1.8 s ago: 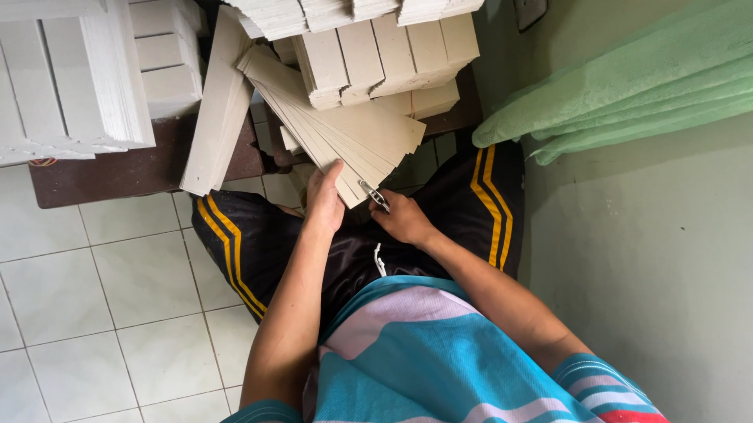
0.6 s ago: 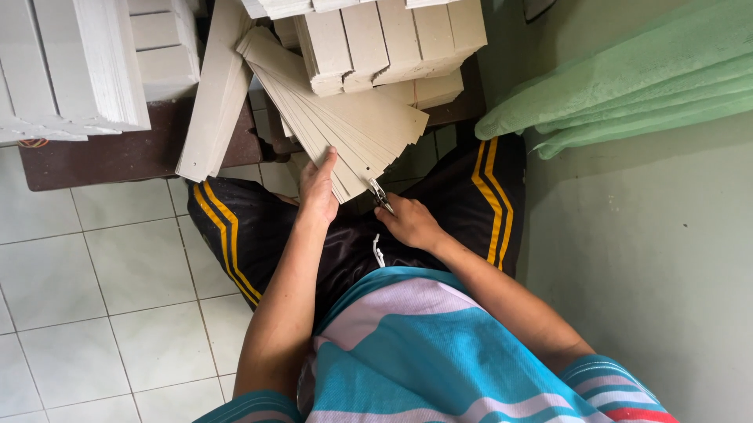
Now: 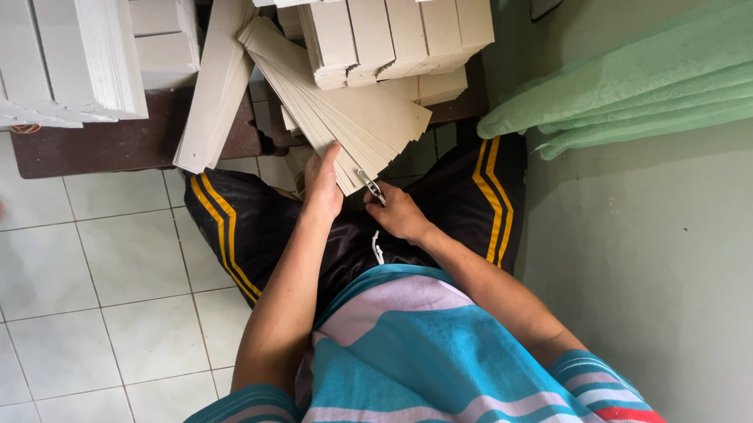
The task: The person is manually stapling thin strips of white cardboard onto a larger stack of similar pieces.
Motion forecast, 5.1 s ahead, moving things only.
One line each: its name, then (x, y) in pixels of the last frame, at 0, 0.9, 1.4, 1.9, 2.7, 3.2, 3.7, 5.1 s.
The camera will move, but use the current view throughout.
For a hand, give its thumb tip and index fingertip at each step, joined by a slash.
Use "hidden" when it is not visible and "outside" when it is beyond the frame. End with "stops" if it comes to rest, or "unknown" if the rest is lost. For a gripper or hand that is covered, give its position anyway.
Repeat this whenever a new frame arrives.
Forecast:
right hand: (367, 205)/(367, 202) (378, 195)/(387, 199) (366, 200)/(370, 212) (366, 202)/(368, 199) (368, 201)/(374, 210) (364, 205)/(362, 200) (374, 196)/(388, 198) (359, 208)/(364, 208)

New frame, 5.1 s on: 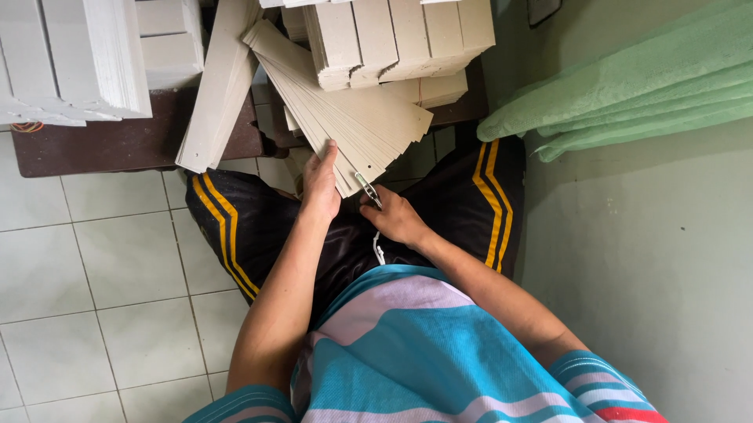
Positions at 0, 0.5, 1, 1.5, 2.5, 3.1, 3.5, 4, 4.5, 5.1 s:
right hand: (359, 209)/(364, 208) (375, 200)/(386, 195) (371, 204)/(382, 209) (360, 207)/(362, 216) (372, 204)/(378, 205) (358, 207)/(360, 206) (365, 203)/(372, 200) (373, 209)/(383, 215) (363, 207)/(374, 213) (360, 209)/(360, 207)

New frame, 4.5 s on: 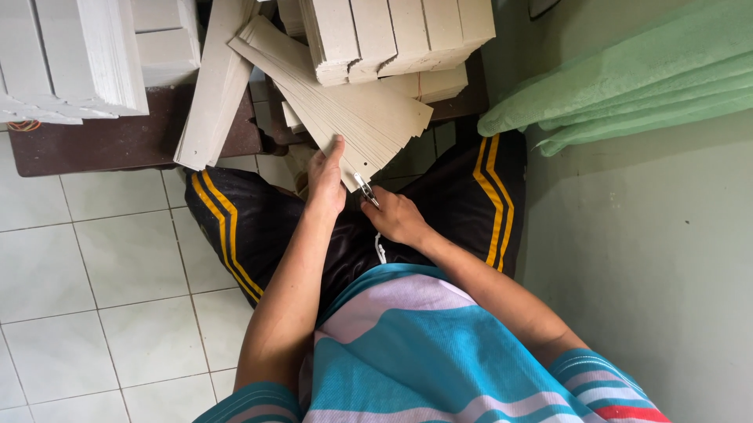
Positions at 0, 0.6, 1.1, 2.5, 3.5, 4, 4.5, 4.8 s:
metal hole punch: (367, 192) (366, 190) (376, 186) (389, 163) (427, 173) (422, 174) stops
bundle of cardboard strips: (326, 105) (324, 105) (328, 102) (291, 96) (212, 75) (223, 62) (224, 61) (226, 54)
stack of cardboard strips: (214, 82) (214, 82) (214, 82) (214, 82) (223, 77) (232, 67) (231, 67) (232, 60)
left hand: (341, 137)/(341, 138) (338, 132)/(339, 131) (337, 125)/(335, 129) (328, 151)/(299, 135) (206, 124)/(193, 101) (208, 111)/(188, 95) (220, 128)/(180, 101) (211, 91)/(194, 68)
right hand: (364, 204)/(374, 210) (360, 206)/(360, 204) (375, 197)/(379, 202) (379, 167)/(371, 173) (416, 180)/(419, 178) (413, 183)/(418, 183) stops

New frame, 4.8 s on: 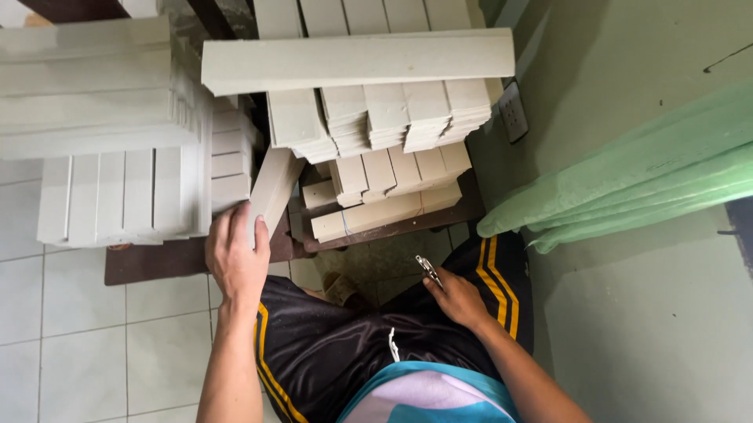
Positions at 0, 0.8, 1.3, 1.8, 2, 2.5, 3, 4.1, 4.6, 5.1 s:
metal hole punch: (429, 271) (560, 16) (551, 40) (480, 315) (442, 333) (490, 286) (464, 281) (448, 287) (438, 289) (441, 275)
bundle of cardboard strips: (358, 61) (358, 61) (360, 96) (362, 175) (326, 229) (305, 243) (337, 234) stops
stack of cardboard strips: (277, 194) (260, 215) stops
left hand: (260, 217)/(250, 203) (439, 155)/(443, 116) (426, 152)/(429, 138) (379, 260)/(435, 237) (377, 315)/(373, 287) (332, 280)/(333, 276) (358, 261)/(354, 249) (353, 255)/(365, 246) (344, 252)/(366, 247) (360, 253)/(365, 247)
right hand: (424, 279)/(429, 285) (535, 27)/(525, 36) (488, 96)/(512, 55) (430, 317)/(444, 302) (414, 346)/(411, 327) (470, 292)/(470, 283) (450, 289)/(454, 282) (436, 290)/(442, 287) (427, 295)/(437, 293) (430, 282)/(434, 278)

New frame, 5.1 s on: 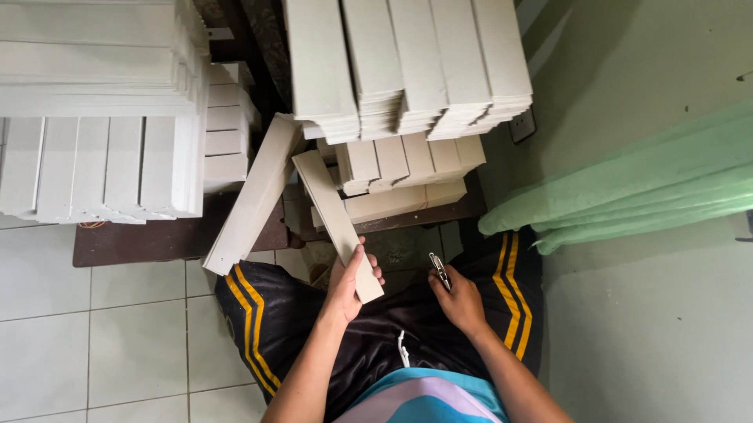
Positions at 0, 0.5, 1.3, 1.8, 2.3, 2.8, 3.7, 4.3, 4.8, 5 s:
metal hole punch: (440, 271) (444, 266) (436, 283) (426, 280) (411, 272) (409, 269) (407, 272) (412, 263) (414, 271) (408, 268)
bundle of cardboard strips: (338, 226) (343, 221) (349, 216) (347, 210) stops
left hand: (362, 245)/(365, 240) (349, 237)/(371, 233) (375, 245)/(378, 237) (378, 239)/(370, 234) (379, 238)/(368, 232) (381, 238)/(369, 231) (385, 229)/(372, 229) (385, 231)/(372, 229) (376, 233)/(367, 230) (374, 234)/(365, 232)
right hand: (430, 278)/(432, 274) (435, 272)/(434, 270) (429, 293)/(429, 295) (424, 293)/(427, 296) (409, 284)/(413, 293) (404, 285)/(407, 280) (398, 284)/(402, 288) (410, 277)/(411, 268) (410, 280)/(415, 287) (403, 281)/(407, 289)

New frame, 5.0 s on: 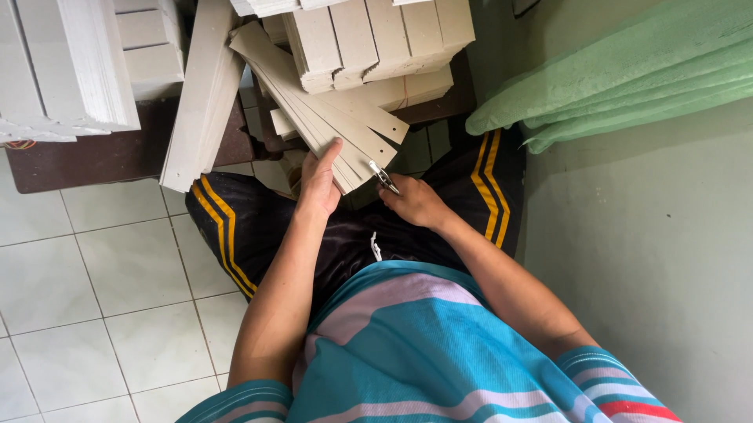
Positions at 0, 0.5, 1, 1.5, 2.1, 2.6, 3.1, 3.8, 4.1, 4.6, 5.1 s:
right hand: (379, 191)/(384, 199) (378, 189)/(381, 184) (386, 185)/(399, 193) (376, 193)/(381, 205) (379, 194)/(379, 189) (382, 190)/(389, 192) (381, 193)/(387, 198) (372, 195)/(372, 191) (379, 187)/(389, 183) (376, 197)/(387, 206) (368, 199)/(368, 193)

